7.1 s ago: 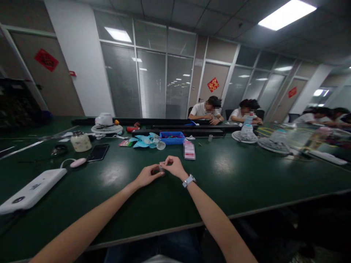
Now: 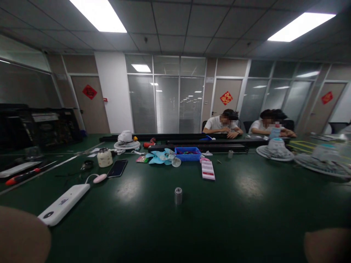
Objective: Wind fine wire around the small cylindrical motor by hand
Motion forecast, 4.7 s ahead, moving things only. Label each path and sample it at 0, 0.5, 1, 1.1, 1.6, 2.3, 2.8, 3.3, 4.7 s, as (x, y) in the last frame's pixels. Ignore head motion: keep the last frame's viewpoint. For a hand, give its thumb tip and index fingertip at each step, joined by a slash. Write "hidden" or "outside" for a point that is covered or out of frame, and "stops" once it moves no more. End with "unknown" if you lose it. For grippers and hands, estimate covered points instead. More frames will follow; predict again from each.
small silver cylindrical motor: (178, 196) (178, 196) (178, 196) (178, 196) (177, 195) (176, 186) (175, 188) (175, 191) (177, 191)

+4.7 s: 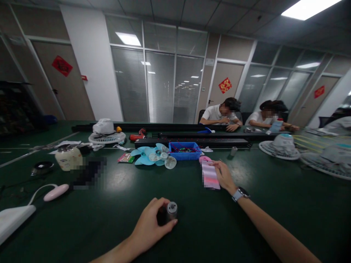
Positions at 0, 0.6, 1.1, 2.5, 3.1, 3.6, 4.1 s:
right hand: (213, 167)/(211, 165) (213, 167)/(213, 163) (210, 169)/(209, 165) (212, 182)/(214, 160) (212, 166)/(213, 157) (166, 212)/(164, 205) (169, 207)/(169, 207)

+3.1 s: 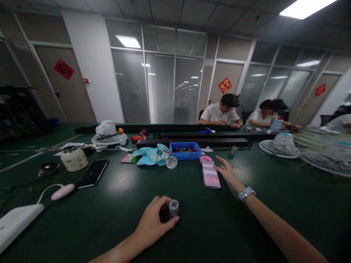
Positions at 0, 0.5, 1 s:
right hand: (211, 165)/(212, 156) (168, 209)/(166, 202) (170, 204)/(171, 204)

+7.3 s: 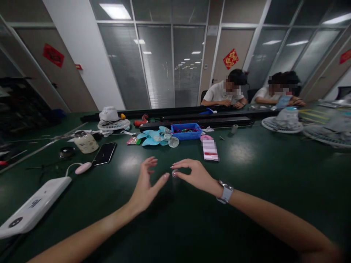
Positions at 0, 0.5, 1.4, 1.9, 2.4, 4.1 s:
small silver cylindrical motor: (175, 177) (176, 177) (175, 178) (175, 176) (175, 176) (177, 169)
left hand: (166, 174)/(160, 160) (180, 184)/(177, 176) (179, 184)/(177, 177) (179, 184)/(177, 176) (177, 185)/(177, 178) (179, 179)/(178, 174)
right hand: (175, 174)/(171, 169) (174, 172)/(174, 172) (173, 173)/(174, 170) (174, 173)/(175, 173) (176, 174)/(174, 173) (175, 166)/(180, 166)

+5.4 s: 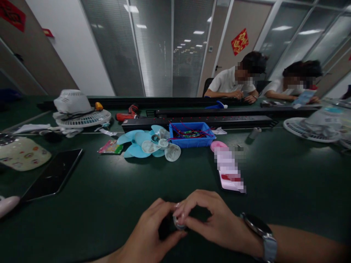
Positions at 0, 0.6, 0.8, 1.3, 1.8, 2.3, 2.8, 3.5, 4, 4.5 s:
small silver cylindrical motor: (179, 221) (180, 221) (180, 220) (177, 214) (174, 213) (176, 210) stops
left hand: (179, 229)/(182, 217) (180, 231)/(183, 217) (180, 231)/(184, 215) (177, 224)/(181, 207) (176, 221)/(180, 205) (177, 219)/(181, 204) (177, 218)/(180, 205) (175, 217)/(182, 207) (178, 220)/(183, 205) (177, 221)/(182, 208)
right hand: (179, 223)/(181, 221) (181, 223)/(182, 220) (183, 221)/(185, 215) (196, 195)/(191, 193) (195, 195)/(189, 192) (193, 194)/(192, 189) (176, 212)/(175, 208) (177, 213)/(181, 215) (178, 212)/(183, 209) (177, 218)/(182, 211)

